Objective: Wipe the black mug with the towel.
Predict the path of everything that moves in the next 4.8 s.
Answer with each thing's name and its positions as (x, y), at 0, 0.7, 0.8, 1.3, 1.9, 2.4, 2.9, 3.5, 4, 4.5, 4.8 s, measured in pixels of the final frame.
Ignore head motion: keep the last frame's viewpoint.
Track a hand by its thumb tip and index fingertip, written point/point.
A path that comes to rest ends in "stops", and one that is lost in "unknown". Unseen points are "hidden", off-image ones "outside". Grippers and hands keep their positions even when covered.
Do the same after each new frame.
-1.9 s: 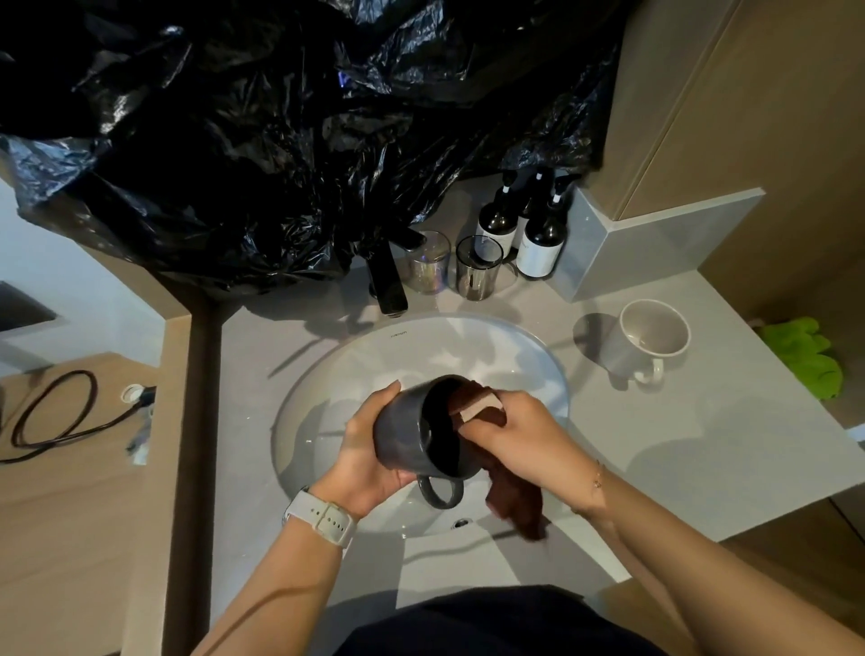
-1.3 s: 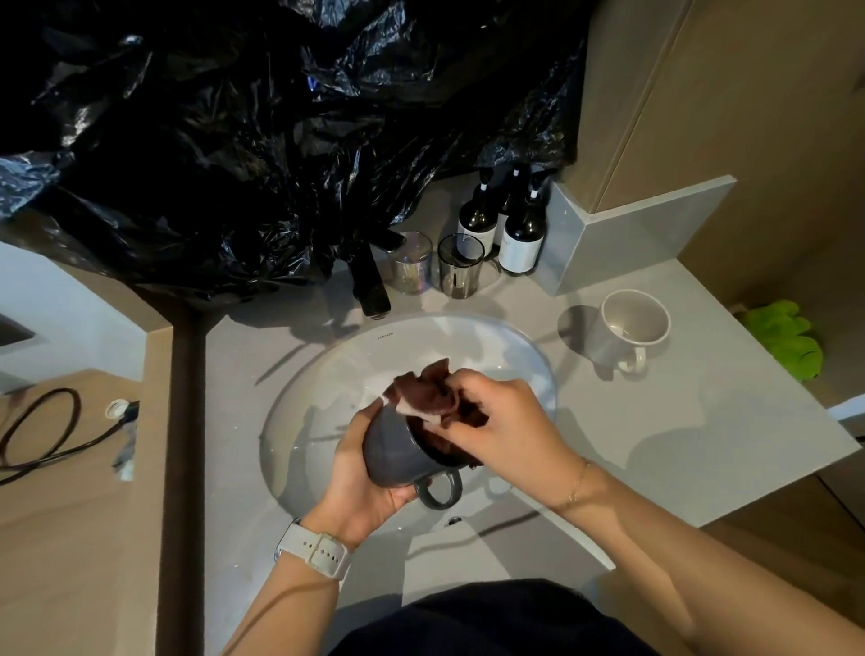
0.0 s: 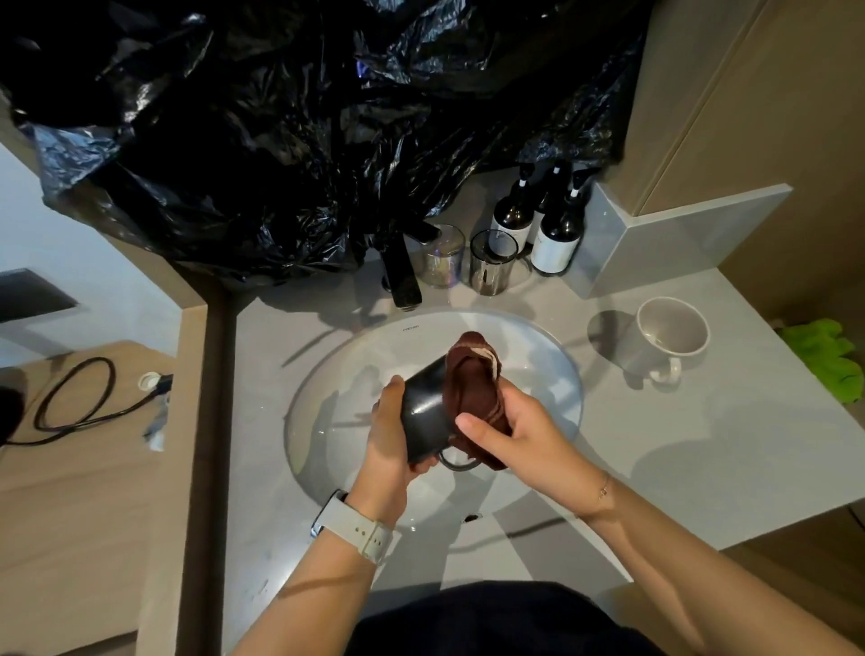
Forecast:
black mug: (432, 408) (427, 399) (430, 401) (434, 413) (410, 422) (404, 436) (409, 424) (403, 430) (405, 434) (395, 393) (401, 403)
brown towel: (474, 392) (471, 410) (471, 410) (465, 371) (441, 392) (412, 383) (489, 382) (423, 412) (432, 407) (432, 400) (437, 436)
left hand: (402, 374)/(424, 390) (396, 380)/(427, 376) (397, 375)/(428, 374) (389, 382)/(426, 388) (372, 391)/(401, 395) (369, 406)/(394, 411) (375, 398)/(397, 400) (359, 388)/(389, 395) (376, 381)/(399, 394) (373, 360)/(397, 379) (367, 369)/(392, 397)
right hand: (457, 416)/(456, 388) (460, 352)/(447, 348) (460, 361)/(452, 364) (455, 364)/(455, 358) (433, 393)/(431, 390) (403, 382)/(407, 374) (492, 365)/(478, 347) (404, 393)/(397, 370) (407, 417)/(419, 366) (410, 348)/(402, 347) (409, 362)/(408, 358)

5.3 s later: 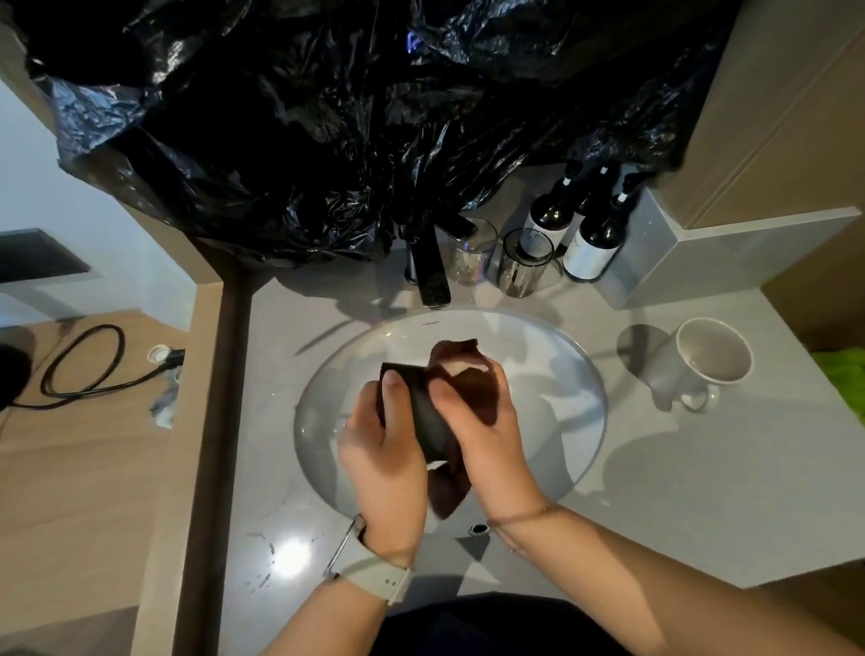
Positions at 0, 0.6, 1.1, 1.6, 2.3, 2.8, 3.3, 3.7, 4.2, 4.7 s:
black mug: (422, 413) (429, 418) (434, 428) (462, 428) (450, 398) (464, 377) (477, 376) (474, 402) (643, 446) (759, 455)
brown towel: (462, 406) (472, 407) (466, 420) (472, 518) (503, 424) (534, 439) (517, 427) (571, 432) (802, 457) outside
left hand: (382, 374)/(409, 407) (396, 367)/(432, 379) (416, 363)/(446, 392) (406, 370)/(437, 389) (406, 398)/(444, 384) (432, 337)/(452, 355) (449, 379)/(451, 393) (454, 395)/(449, 405) (659, 465)/(633, 471) (735, 496)/(766, 491)
right hand: (430, 384)/(448, 358) (439, 405)/(474, 352) (437, 452)/(454, 394) (467, 415)/(439, 426) (494, 395)/(492, 403) (560, 373)/(516, 382) (496, 386)/(507, 355) (560, 379)/(555, 371) (807, 401)/(794, 385) outside

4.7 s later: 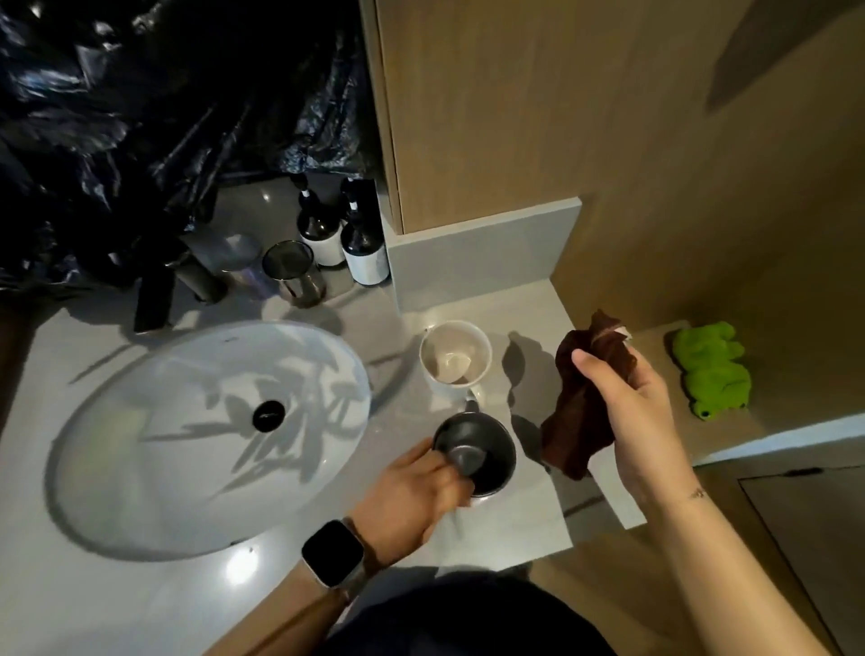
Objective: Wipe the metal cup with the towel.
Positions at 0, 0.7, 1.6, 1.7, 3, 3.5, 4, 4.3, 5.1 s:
black mug: (474, 453) (491, 417) stops
brown towel: (585, 398) (563, 344) (321, 272) (327, 280) (168, 423) (188, 417) (173, 439) (165, 444) (151, 441)
dark shiny metallic cup: (293, 273) (293, 273) (299, 274) (300, 274) (131, 451) (147, 442) (162, 464) (154, 446) (158, 444)
left hand: (451, 496)/(466, 490) (437, 421)/(446, 399) (326, 286)/(280, 271) (324, 283)/(281, 271) (126, 414)/(179, 433) (150, 400)/(188, 417) (183, 414)/(211, 472) (158, 400)/(199, 434) (131, 398)/(172, 426)
right hand: (574, 349)/(580, 335) (541, 296)/(540, 278) (311, 235)/(325, 229) (328, 240)/(330, 244) (164, 441)/(160, 412) (187, 431)/(191, 389) (177, 463)/(169, 440) (155, 478)/(142, 457) (121, 469)/(109, 470)

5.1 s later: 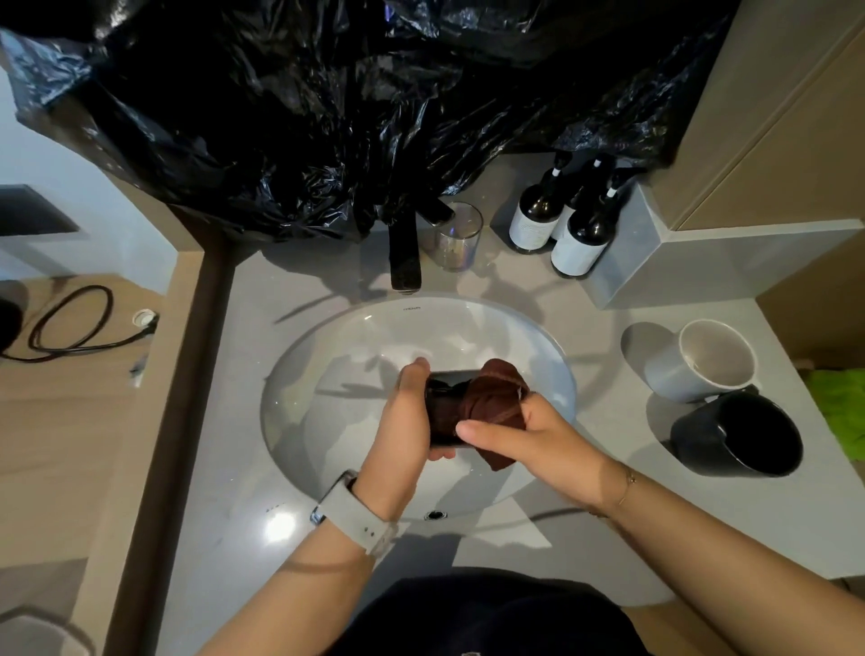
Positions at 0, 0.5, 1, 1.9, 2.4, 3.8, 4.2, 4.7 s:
brown towel: (492, 406) (490, 395) (496, 408) (489, 417) (487, 403) (473, 399) (502, 383) (467, 387)
dark shiny metallic cup: (454, 407) (458, 389) (466, 392) (458, 392) (460, 382) (448, 381) (446, 384) (439, 412)
left hand: (427, 357)/(458, 391) (432, 336)/(475, 391) (426, 341)/(465, 398) (422, 347)/(482, 384) (418, 350)/(466, 389) (423, 342)/(465, 390) (413, 345)/(432, 365) (415, 370)/(450, 404)
right hand: (454, 428)/(453, 428) (447, 430)/(445, 420) (454, 437)/(449, 425) (442, 444)/(440, 416) (435, 434)/(436, 428) (425, 435)/(421, 405) (476, 360)/(471, 385) (470, 428)/(436, 376)

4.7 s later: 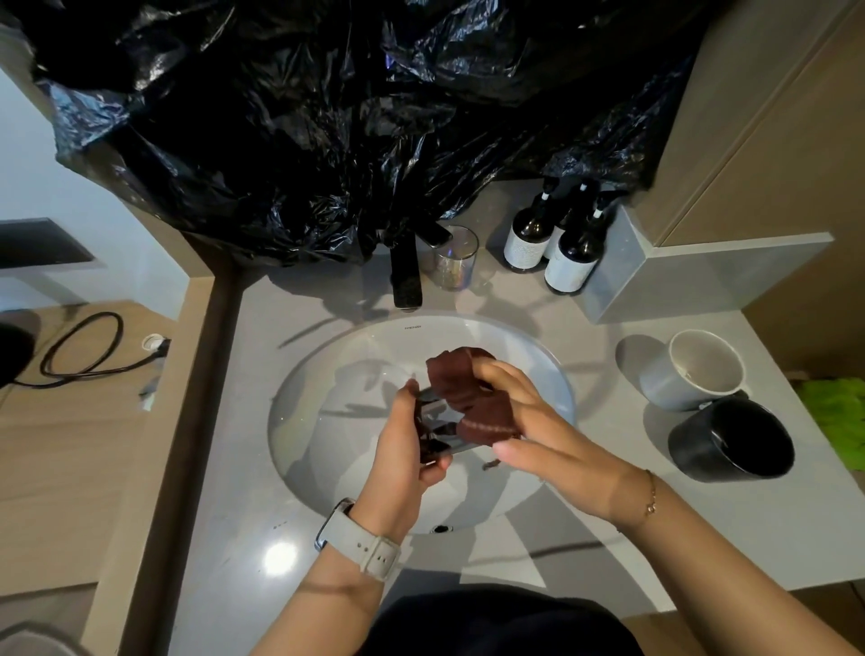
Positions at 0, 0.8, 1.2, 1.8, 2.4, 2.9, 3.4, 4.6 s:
brown towel: (470, 394) (476, 406) (490, 402) (485, 418) (485, 416) (464, 431) (511, 423) (468, 419)
dark shiny metallic cup: (443, 422) (432, 390) (442, 407) (458, 418) (448, 419) (431, 428) (433, 415) (451, 458)
left hand: (419, 382)/(454, 414) (419, 359)/(432, 373) (434, 372)/(442, 386) (453, 396)/(442, 390) (435, 383)/(441, 399) (413, 389)/(454, 410) (397, 394)/(433, 417) (429, 419)/(446, 458)
right hand: (474, 433)/(440, 384) (455, 390)/(442, 374) (454, 389)/(462, 348) (457, 378)/(440, 401) (457, 381)/(440, 400) (435, 420)/(450, 389) (498, 405)/(501, 379) (486, 423)/(488, 419)

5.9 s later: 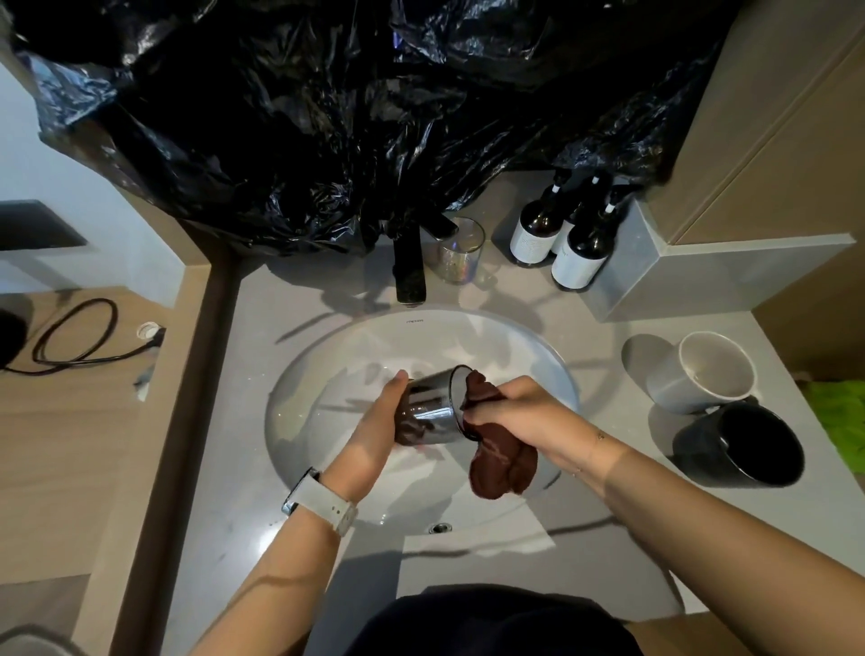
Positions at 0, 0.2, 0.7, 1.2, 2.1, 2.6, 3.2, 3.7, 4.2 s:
brown towel: (497, 444) (511, 439) (462, 400) (463, 358) (500, 420) (489, 406) (492, 421) (503, 397) (528, 365)
dark shiny metallic cup: (437, 407) (437, 403) (433, 407) (442, 412) (459, 382) (442, 410) (432, 410) (450, 411) (459, 425)
left hand: (408, 371)/(435, 393) (457, 428)/(452, 365) (430, 354)/(461, 362) (425, 362)/(453, 370) (467, 380)/(450, 337) (432, 372)/(454, 386) (413, 375)/(433, 389) (429, 379)/(458, 392) (437, 391)/(452, 400)
right hand: (467, 418)/(475, 428) (465, 413)/(474, 416) (449, 414)/(435, 367) (450, 373)/(442, 344) (512, 374)/(485, 378) (482, 402)/(481, 406) (479, 411)/(482, 419) (490, 384)/(493, 392) (547, 344)/(529, 363)

